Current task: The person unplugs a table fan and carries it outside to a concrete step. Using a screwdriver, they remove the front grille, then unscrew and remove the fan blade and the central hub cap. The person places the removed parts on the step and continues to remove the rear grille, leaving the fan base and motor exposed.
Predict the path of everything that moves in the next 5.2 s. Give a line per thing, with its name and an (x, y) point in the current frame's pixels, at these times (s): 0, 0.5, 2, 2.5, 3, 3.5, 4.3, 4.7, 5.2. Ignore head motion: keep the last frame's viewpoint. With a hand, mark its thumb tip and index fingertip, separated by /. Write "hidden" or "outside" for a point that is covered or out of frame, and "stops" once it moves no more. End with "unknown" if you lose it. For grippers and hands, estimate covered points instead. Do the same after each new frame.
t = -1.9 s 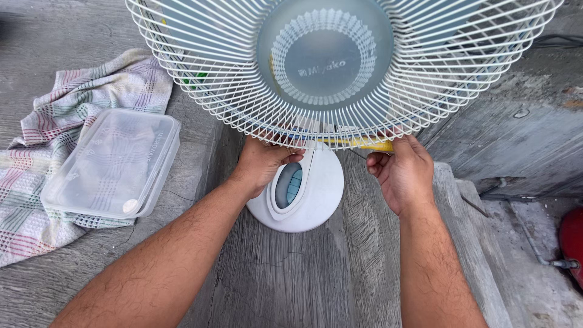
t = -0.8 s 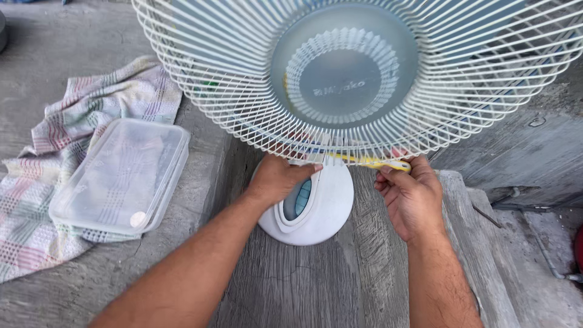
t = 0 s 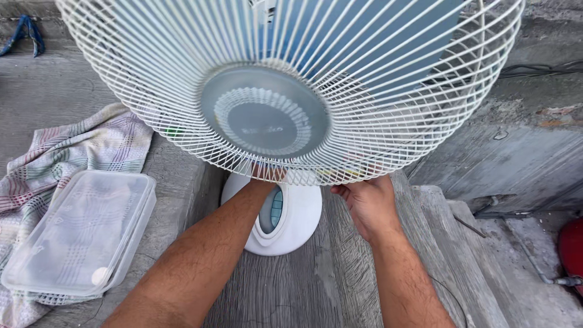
yellow screwdriver: (335, 175) (320, 164) (316, 166) (324, 165) (320, 164) (325, 160) (323, 159) (329, 160) (328, 162)
left hand: (296, 154)/(282, 141) (280, 161)/(279, 146) (263, 170)/(257, 151) (265, 168)/(258, 150) (265, 170)/(258, 156) (264, 171)/(258, 157) (270, 172)/(265, 156) stops
right hand: (343, 170)/(343, 157) (331, 167)/(330, 158) (346, 164)/(336, 160) (344, 157)/(337, 162) (344, 160)/(337, 171) (337, 168)/(330, 153) (351, 144)/(347, 139) (355, 151)/(354, 144) (355, 159)/(354, 151)

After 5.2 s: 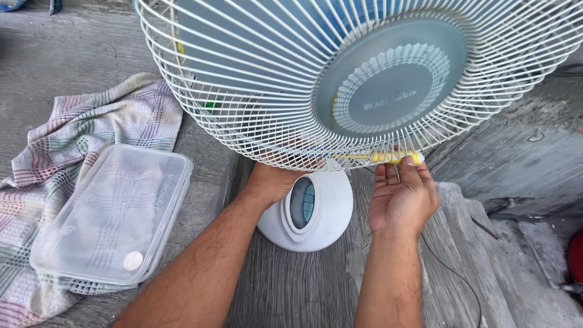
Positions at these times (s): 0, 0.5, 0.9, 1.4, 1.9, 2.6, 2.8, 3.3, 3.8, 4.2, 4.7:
yellow screwdriver: (379, 158) (376, 148) (376, 154) (378, 153) (380, 156) (376, 158) (375, 157) (373, 155) (374, 188) (300, 272) (302, 282)
white front fan grille: (383, 71) (383, 71) (383, 71) (383, 71) (383, 71) (383, 71) (383, 71) (383, 71) (383, 71) (383, 71) (371, 34)
left hand: (320, 163)/(311, 145) (314, 160)/(305, 140) (316, 161)/(308, 148) (316, 162)/(308, 146) (317, 162)/(311, 149) (317, 160)/(314, 147) (317, 159)/(315, 146) (317, 163)/(312, 153) (318, 167)/(316, 155) (294, 159)/(296, 153) (169, 118)/(180, 95)
right hand: (413, 158)/(411, 148) (410, 156)/(418, 150) (410, 158)/(417, 152) (415, 157)/(421, 140) (416, 155)/(417, 142) (410, 158)/(415, 144) (406, 161)/(416, 141) (405, 162)/(420, 141) (401, 186)/(405, 180) (316, 254)/(331, 248) (423, 173)/(421, 171)

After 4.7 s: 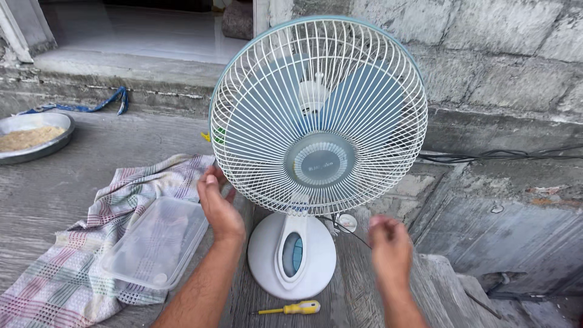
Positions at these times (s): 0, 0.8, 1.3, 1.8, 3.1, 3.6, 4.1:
white front fan grille: (319, 137) (318, 140) (318, 142) (316, 140) (309, 145) (316, 143) (314, 145)
left hand: (209, 179)/(215, 168) (213, 151)/(214, 141) (212, 152)/(215, 143) (210, 166)/(225, 152) (227, 189)/(248, 169) (227, 189)/(240, 175) (221, 183)/(238, 171)
right hand: (374, 220)/(375, 220) (438, 121)/(423, 127) (436, 126)/(420, 135) (424, 169)/(416, 163) (326, 198)/(307, 183) (333, 201)/(318, 192) (396, 204)/(386, 189)

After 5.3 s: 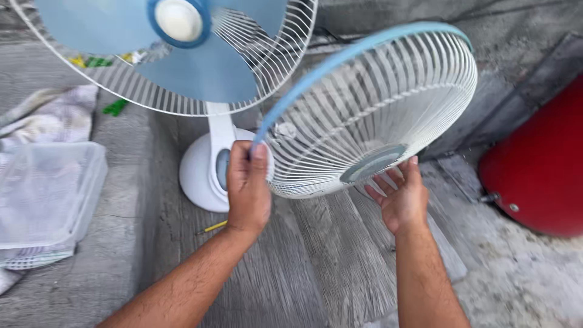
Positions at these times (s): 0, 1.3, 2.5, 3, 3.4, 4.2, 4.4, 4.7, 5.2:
white front fan grille: (369, 128) (401, 225) (447, 202) (429, 216) (372, 182) stops
blue plastic grille ring: (360, 91) (372, 178) (464, 175) (442, 207) (442, 209) hidden hidden hidden hidden
white hub cap: (179, 18) (179, 18) (179, 18) (179, 18) (179, 18) (179, 18) (179, 18) (179, 18) (199, 22)
blue three-wing fan blade: (180, 23) (180, 23) (180, 23) (180, 23) (180, 23) (180, 23) (180, 23) (180, 23) (210, 18)
left hand: (261, 150)/(265, 159) (393, 206)/(382, 218) (464, 207)/(460, 208) (436, 243)/(435, 242) (442, 249)/(439, 241) (392, 156)/(370, 141) (334, 155)/(321, 140) (241, 72)/(243, 51) outside
right hand: (415, 160)/(394, 158) (445, 232)/(437, 223) (440, 235)/(442, 235) (434, 252)/(432, 253) (437, 258)/(440, 263) (413, 168)/(406, 166) (363, 161)/(356, 157) (293, 123)/(287, 118) (195, 42)/(213, 8)

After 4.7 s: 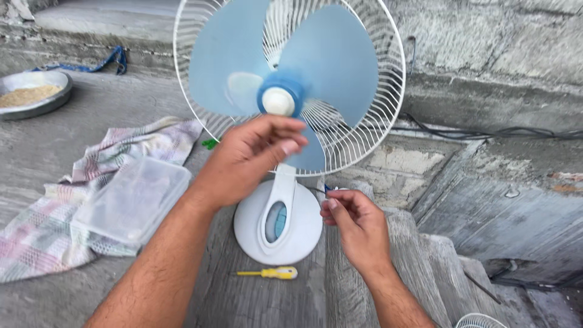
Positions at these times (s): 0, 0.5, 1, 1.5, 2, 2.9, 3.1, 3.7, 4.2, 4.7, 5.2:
white hub cap: (278, 102) (273, 99) (278, 103) (277, 102) (293, 104) (281, 101) stops
blue three-wing fan blade: (281, 94) (288, 94) (293, 98) (290, 95) (297, 95) stops
left hand: (289, 150)/(299, 133) (213, 55)/(193, 28) (218, 61)/(194, 40) (211, 59)/(189, 37) (207, 56)/(202, 48) (202, 58)/(200, 48) (202, 56)/(199, 46) (204, 58)/(202, 49) stops
right hand: (333, 202)/(329, 195) (265, 115)/(286, 93) (266, 109)/(284, 98) (264, 108)/(284, 105) (277, 114)/(304, 118) (268, 101)/(288, 112) (269, 111)/(288, 99) (266, 112)/(289, 102) (270, 118)/(288, 100) (269, 127)/(291, 100) (273, 131)/(292, 101)

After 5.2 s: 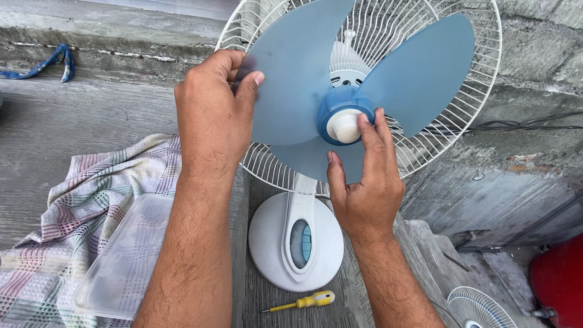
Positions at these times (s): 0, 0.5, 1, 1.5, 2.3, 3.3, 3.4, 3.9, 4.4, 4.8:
left hand: (258, 74)/(253, 64) (258, 74)/(254, 63) (258, 75)/(252, 64) (258, 75)/(252, 62) (340, 168)/(363, 106) (333, 147)/(343, 117) (332, 149)/(340, 113) (333, 148)/(328, 110) (323, 143)/(341, 112) (330, 143)/(330, 119)
right hand: (336, 157)/(368, 123) (338, 153)/(368, 128) (338, 155)/(373, 126) (340, 154)/(369, 126) (356, 158)/(360, 122) (362, 157)/(358, 123) (361, 159)/(358, 122) (360, 163)/(352, 125) (351, 140)/(385, 109) (335, 126)/(352, 97)

